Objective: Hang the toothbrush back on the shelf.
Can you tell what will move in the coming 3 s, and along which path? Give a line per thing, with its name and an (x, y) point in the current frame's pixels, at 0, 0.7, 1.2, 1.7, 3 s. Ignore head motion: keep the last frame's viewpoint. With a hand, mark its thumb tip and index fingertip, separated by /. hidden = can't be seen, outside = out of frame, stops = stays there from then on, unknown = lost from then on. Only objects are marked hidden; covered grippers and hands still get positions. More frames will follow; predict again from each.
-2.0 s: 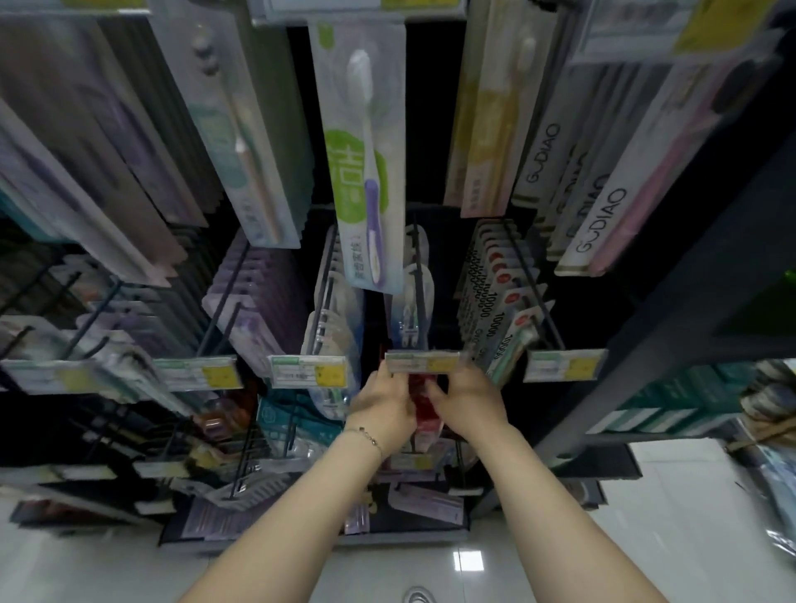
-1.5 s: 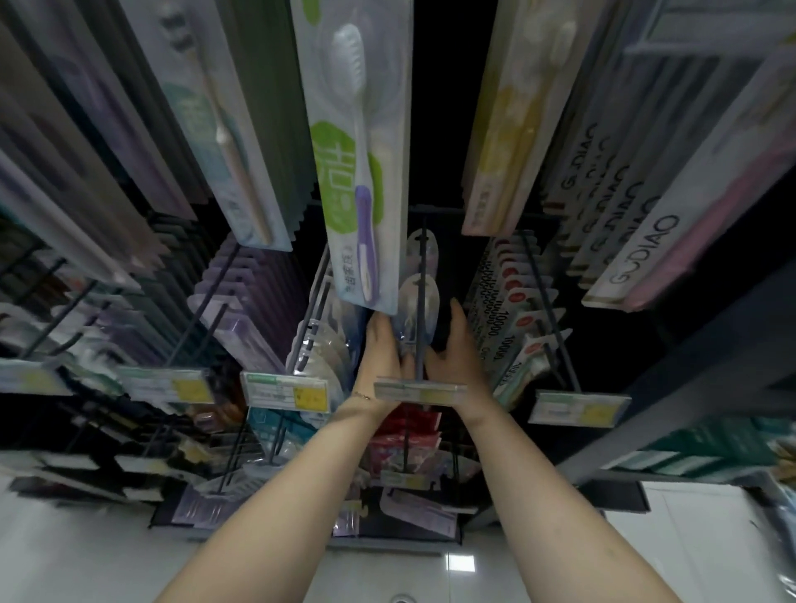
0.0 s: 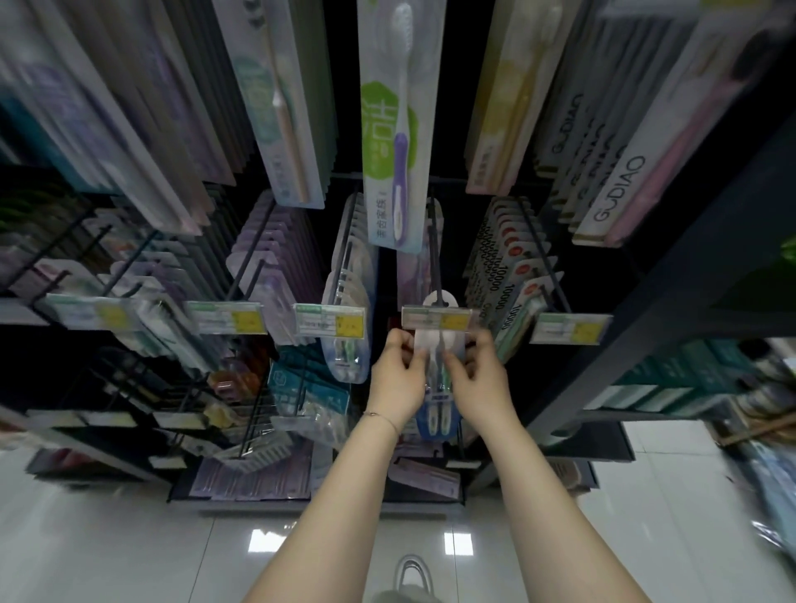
blue oval twin toothbrush pack: (437, 373) (386, 399) (342, 385) (343, 376) (345, 368)
left hand: (420, 344)/(418, 345) (370, 379)/(371, 390) (318, 354)/(322, 357) (324, 349)/(327, 354) (335, 306)/(332, 297)
right hand: (446, 347)/(455, 332) (397, 388)/(402, 376) (351, 359)/(361, 339) (357, 358)/(362, 339) (358, 349)/(363, 326)

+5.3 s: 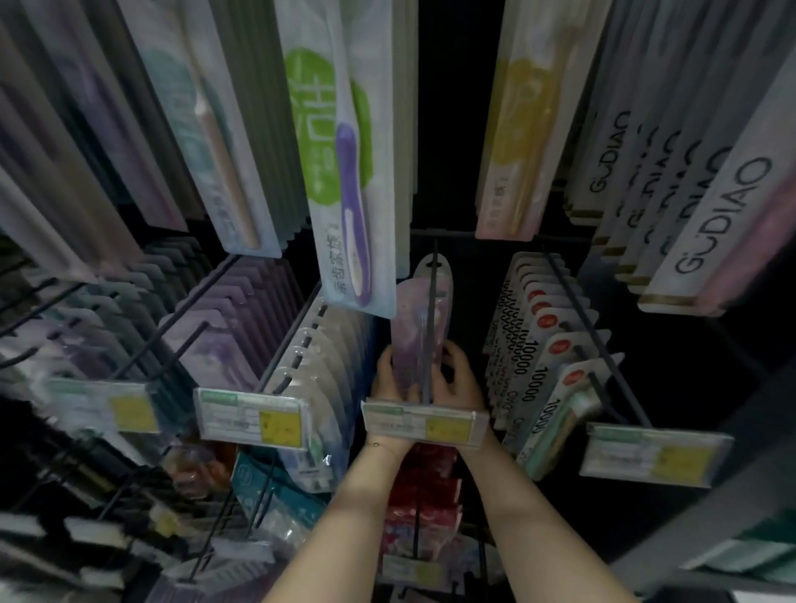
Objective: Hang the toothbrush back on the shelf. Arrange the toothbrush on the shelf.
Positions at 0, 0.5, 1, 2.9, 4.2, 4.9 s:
lilac toothbrush pack: hidden (414, 366) (413, 435) (175, 482) (200, 408) (200, 408)

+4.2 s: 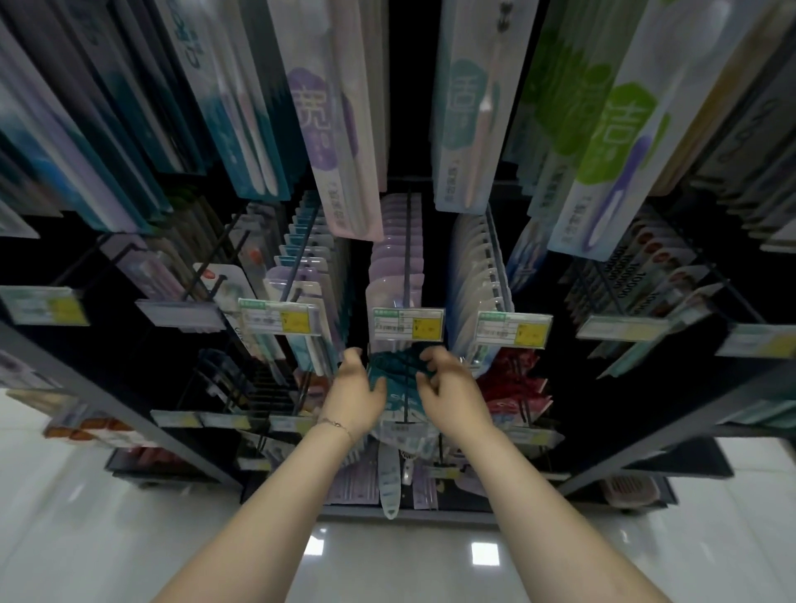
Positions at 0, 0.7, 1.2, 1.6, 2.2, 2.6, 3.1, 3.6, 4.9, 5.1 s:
blue oval twin toothbrush pack: (389, 480) (389, 480) (389, 480) (389, 480) (388, 470) (391, 468) (377, 490) (339, 510) (434, 405) (463, 409)
left hand: (381, 374)/(362, 351) (383, 450)/(372, 422) (369, 475)/(360, 462) (365, 516)/(363, 498) (395, 498)/(378, 491) (405, 492)/(382, 484) (389, 508)/(366, 497) (347, 524)/(317, 520) (411, 397)/(419, 389) (441, 398)/(448, 396)
right hand: (421, 372)/(422, 355) (416, 432)/(413, 412) (387, 474)/(382, 462) (391, 496)/(386, 483) (400, 494)/(392, 481) (406, 485)/(401, 475) (395, 506)/(389, 493) (346, 525)/(342, 501) (443, 399)/(434, 395) (472, 404)/(468, 398)

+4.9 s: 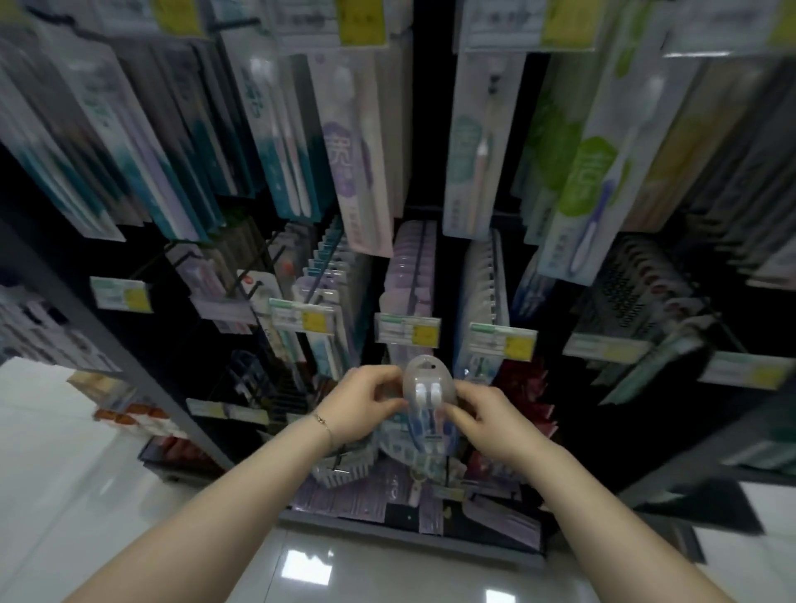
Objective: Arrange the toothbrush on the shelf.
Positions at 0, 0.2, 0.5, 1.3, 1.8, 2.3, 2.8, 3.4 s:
blue oval twin toothbrush pack: (429, 408) (460, 416) (478, 405) (482, 382) (476, 365) (478, 372) stops
left hand: (409, 398)/(416, 392) (437, 404)/(444, 403) (459, 378)/(463, 381) (462, 359)/(476, 356) (452, 358)/(468, 345) (464, 360)/(466, 345) (438, 369)/(439, 354) (436, 437)/(439, 433)
right hand: (438, 403)/(431, 399) (466, 413)/(464, 408) (486, 389)/(486, 375) (490, 366)/(486, 350) (489, 364)/(480, 349) (489, 366)/(493, 354) (509, 366)/(515, 355) (518, 364)/(520, 355)

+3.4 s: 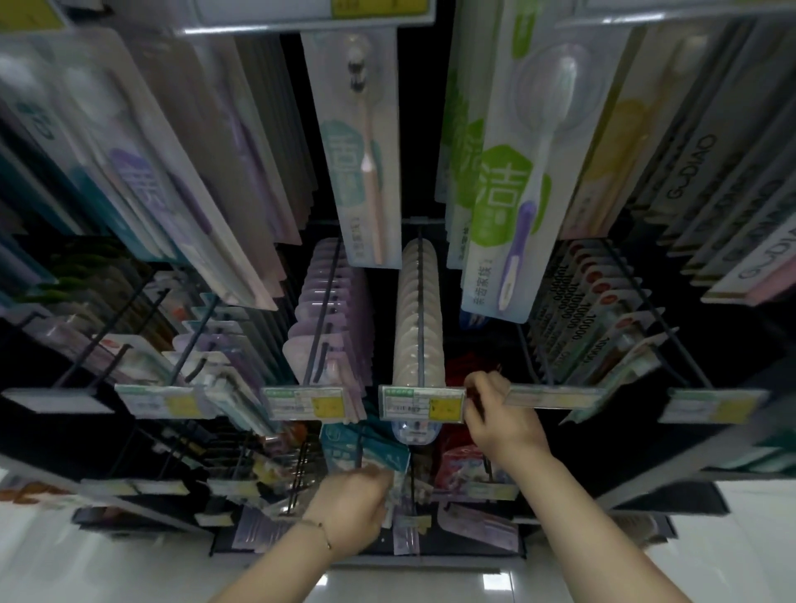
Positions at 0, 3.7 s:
blue oval twin toothbrush pack: (473, 320) (528, 429)
left hand: (380, 494)/(385, 485) (498, 412)/(492, 415)
right hand: (465, 397)/(468, 385) (541, 417)/(531, 434)

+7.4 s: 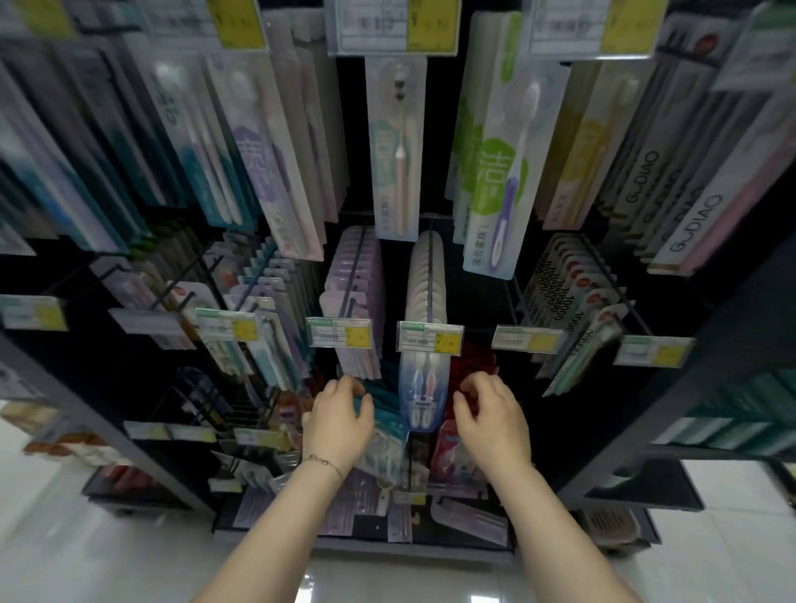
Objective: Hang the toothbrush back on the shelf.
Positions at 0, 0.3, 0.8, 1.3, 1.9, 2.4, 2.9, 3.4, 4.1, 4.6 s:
white and teal twin toothbrush pack: (274, 354) (274, 354) (274, 354) (274, 354) (274, 354) (272, 356) (277, 362) (257, 383) (210, 421) (199, 342)
left hand: (367, 391)/(364, 394) (354, 394)/(347, 395) (314, 406)/(308, 405) (263, 408)/(256, 398) (238, 372)/(241, 345) (251, 335)/(260, 326) (254, 347)/(259, 334) (234, 358)/(241, 363) (183, 398)/(186, 399) (156, 314)/(159, 317)
right hand: (457, 393)/(461, 390) (440, 403)/(443, 397) (356, 414)/(358, 403) (291, 404)/(294, 396) (278, 372)/(292, 343) (298, 344)/(286, 336) (296, 330)/(285, 326) (265, 351)/(251, 345) (233, 392)/(224, 395) (219, 335)/(211, 334)

